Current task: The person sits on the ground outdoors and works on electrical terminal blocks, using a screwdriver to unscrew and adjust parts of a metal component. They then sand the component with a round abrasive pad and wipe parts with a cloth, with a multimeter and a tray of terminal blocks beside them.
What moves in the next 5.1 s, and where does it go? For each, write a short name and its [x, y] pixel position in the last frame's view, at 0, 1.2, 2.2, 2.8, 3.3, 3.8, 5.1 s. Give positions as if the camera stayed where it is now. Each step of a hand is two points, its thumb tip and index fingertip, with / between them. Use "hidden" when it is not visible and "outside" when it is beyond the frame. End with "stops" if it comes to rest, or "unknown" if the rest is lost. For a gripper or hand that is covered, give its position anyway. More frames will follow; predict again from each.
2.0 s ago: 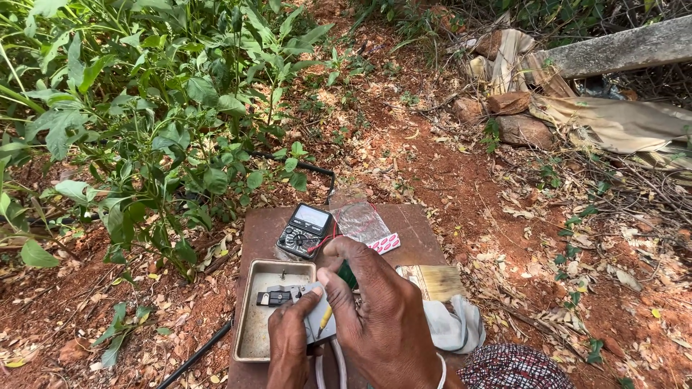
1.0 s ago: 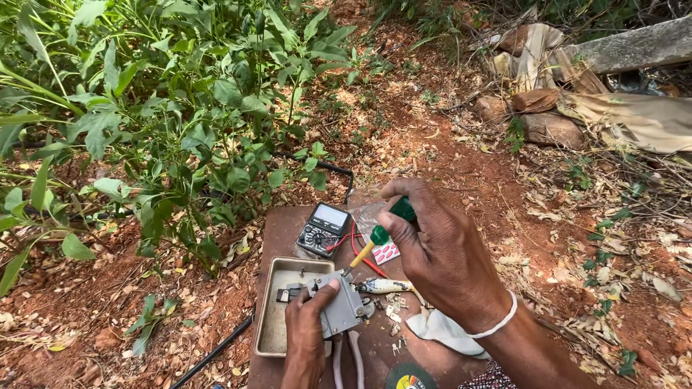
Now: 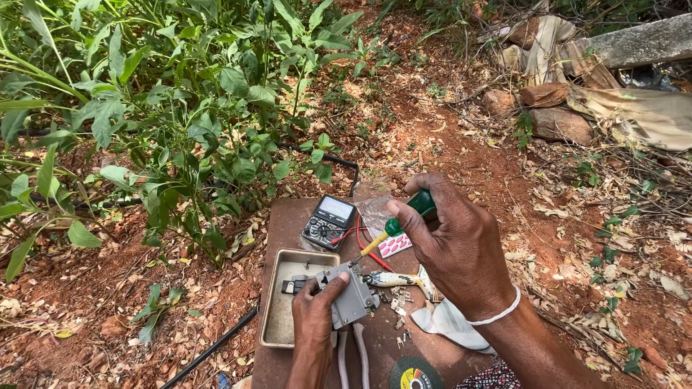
green-handled screwdriver: [393, 227] [381, 236] [379, 237] [380, 237] [384, 237] [374, 241] [373, 260]
right hand: [394, 207]/[409, 194] [382, 228]/[383, 204] [377, 226]/[390, 203] [380, 225]/[388, 206] [382, 226]/[388, 198] [380, 245]/[366, 212] [384, 205]/[401, 252]

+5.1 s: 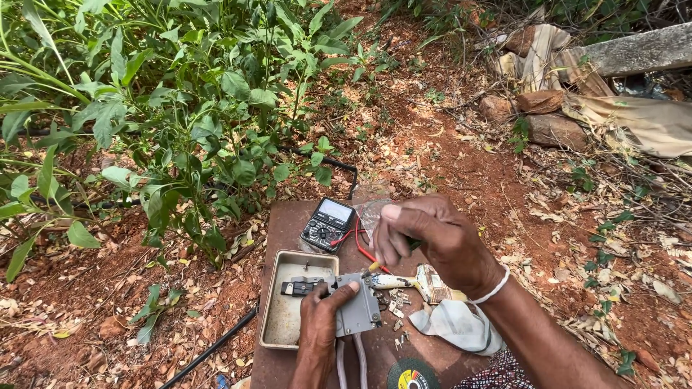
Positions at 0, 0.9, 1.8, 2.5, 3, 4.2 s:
green-handled screwdriver: [379, 263] [390, 268] [374, 310] [372, 315] [370, 320] [430, 275]
black contactor block: [353, 311] [359, 313] [355, 330] [358, 333] [361, 336] [356, 326]
left hand: [354, 290]/[328, 290] [361, 294]/[346, 292] [357, 287]/[356, 295] [355, 289]/[364, 296] [357, 291]/[368, 299] [350, 287]/[354, 293]
right hand: [391, 209]/[407, 255] [429, 201]/[417, 249] [400, 231]/[399, 274] [398, 236]/[401, 280] [386, 244]/[393, 285] [484, 192]/[451, 238]

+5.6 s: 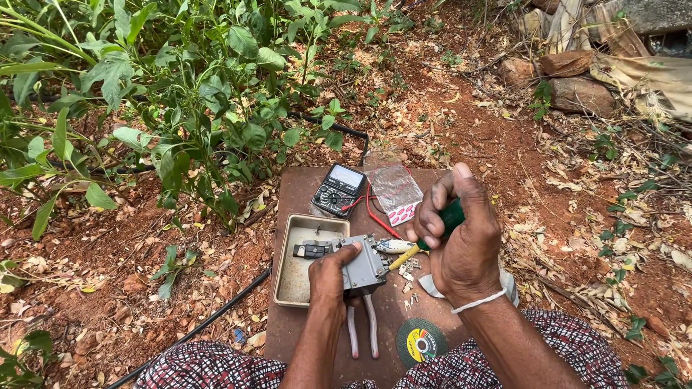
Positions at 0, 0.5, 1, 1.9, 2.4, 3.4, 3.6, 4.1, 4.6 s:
green-handled screwdriver: [423, 244] [421, 245] [401, 259] [410, 244] [405, 251] [401, 233] [395, 238] stops
black contactor block: [362, 284] [363, 285] [362, 286] [361, 286] [364, 276] [379, 289] stops
gray metal plate with terminal strip: [363, 264] [364, 263] [363, 265] [360, 266] [367, 269] [385, 287] stops
left hand: [355, 246]/[358, 259] [355, 247]/[357, 258] [354, 248]/[355, 260] [347, 249]/[346, 262] [360, 257]/[348, 259] [387, 265]/[376, 262] stops
right hand: [468, 169]/[442, 203] [464, 174]/[441, 206] [424, 198]/[433, 237] [448, 168]/[435, 208] [424, 177]/[430, 219] [433, 159]/[429, 212] [425, 177]/[424, 224] [423, 189]/[431, 229] [431, 171]/[422, 215]

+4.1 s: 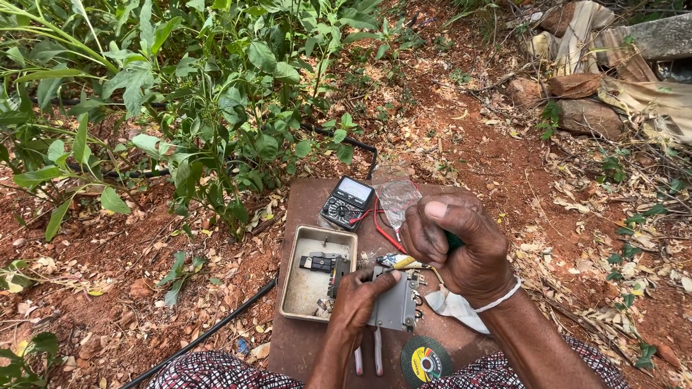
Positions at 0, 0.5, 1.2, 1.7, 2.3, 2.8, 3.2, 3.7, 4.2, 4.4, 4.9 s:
green-handled screwdriver: [412, 259] [424, 255] [445, 207] [426, 266] [426, 268] [425, 274] [423, 280] [425, 274] [430, 257] [407, 281] [371, 281]
black contactor block: [387, 305] [385, 302] [365, 258] [373, 234] [376, 248] [374, 254] [374, 257] [375, 254] [364, 248] [355, 251] [349, 251]
gray metal plate with terminal strip: [394, 301] [389, 299] [384, 276] [380, 275] [376, 274] [377, 279] [375, 283] [376, 279] [375, 273] stops
left hand: [397, 277]/[389, 276] [392, 276]/[387, 277] [389, 270]/[344, 244] [373, 266]/[375, 210] [359, 229]/[352, 225] [369, 232]/[365, 234] [369, 237]/[360, 236] [364, 230]/[348, 234] [343, 238]/[342, 228] [333, 248]/[343, 239] [330, 250]/[335, 243]
right hand: [440, 209]/[446, 248] [448, 190]/[437, 233] [451, 142]/[436, 188] [387, 206]/[372, 242] [396, 225]/[382, 238] [386, 237]/[376, 234] [387, 242]/[381, 239] [384, 238]/[377, 238] [403, 209]/[388, 226] [380, 248]/[386, 250] [373, 297]/[376, 274]

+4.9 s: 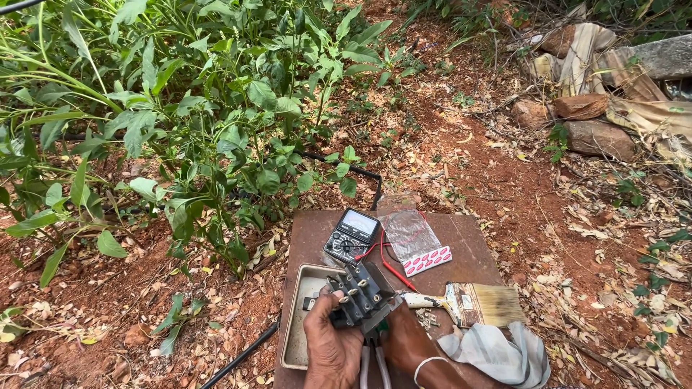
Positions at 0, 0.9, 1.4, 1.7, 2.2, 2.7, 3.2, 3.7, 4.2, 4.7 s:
green-handled screwdriver: [381, 327] hidden hidden [406, 345] stops
black contactor block: [357, 294] [345, 280] [337, 281] [336, 284] [336, 287] [334, 287] [332, 288] [333, 289] [328, 282] [326, 285]
gray metal plate with terminal strip: [381, 313] [367, 303] [362, 298] [403, 298] [400, 317] [420, 325] stops
left hand: [336, 294]/[342, 284] [321, 280]/[323, 274] [311, 281]/[316, 272] [318, 281]/[317, 266] [323, 285]/[309, 276] [321, 286]/[312, 271] [318, 287]/[312, 271] [317, 289]/[311, 273] [310, 284]/[307, 266] [309, 286]/[307, 267]
right hand: [384, 337]/[386, 311] [350, 350]/[352, 312] [355, 342]/[365, 298] [395, 323]/[410, 266] [387, 345]/[398, 298] [348, 342]/[348, 334] [347, 350]/[349, 339] [346, 353]/[349, 345] [353, 314]/[360, 310] [347, 343]/[348, 340]

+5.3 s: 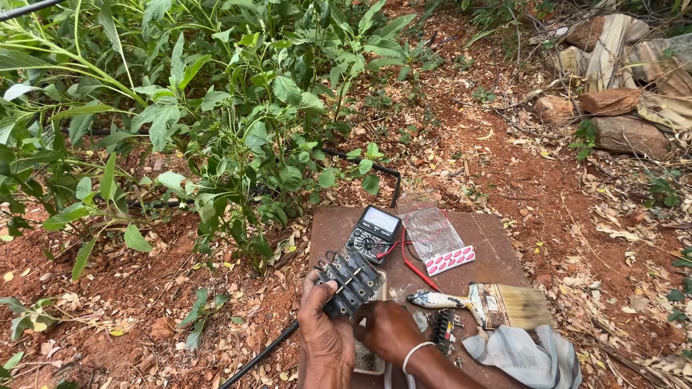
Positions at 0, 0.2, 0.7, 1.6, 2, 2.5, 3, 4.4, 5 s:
black contactor block: [348, 284] [346, 287] [344, 286] [354, 309] [349, 318] stops
light gray cloth: [524, 356] [524, 356] [524, 356] [524, 356] [524, 356] [524, 356] [537, 350] [424, 314] [445, 308]
small metal contact pieces: [457, 321] [457, 321] [457, 321] [448, 321] [445, 321] [423, 317] [418, 316] hidden [421, 299]
left hand: [328, 286]/[326, 267] [327, 287]/[323, 268] [333, 287]/[313, 273] [352, 308]/[320, 290] [377, 314]/[373, 288] [397, 297]/[426, 304] [383, 290]/[417, 299] [416, 309]/[425, 288] [402, 287]/[422, 286]
right hand: [356, 323]/[356, 327] [347, 336]/[349, 336] [374, 312]/[378, 319] [436, 312]/[435, 311] [435, 313]/[437, 315] [427, 281]/[411, 303] [488, 334]/[480, 321] [429, 297]/[425, 292] [441, 273]/[429, 277]

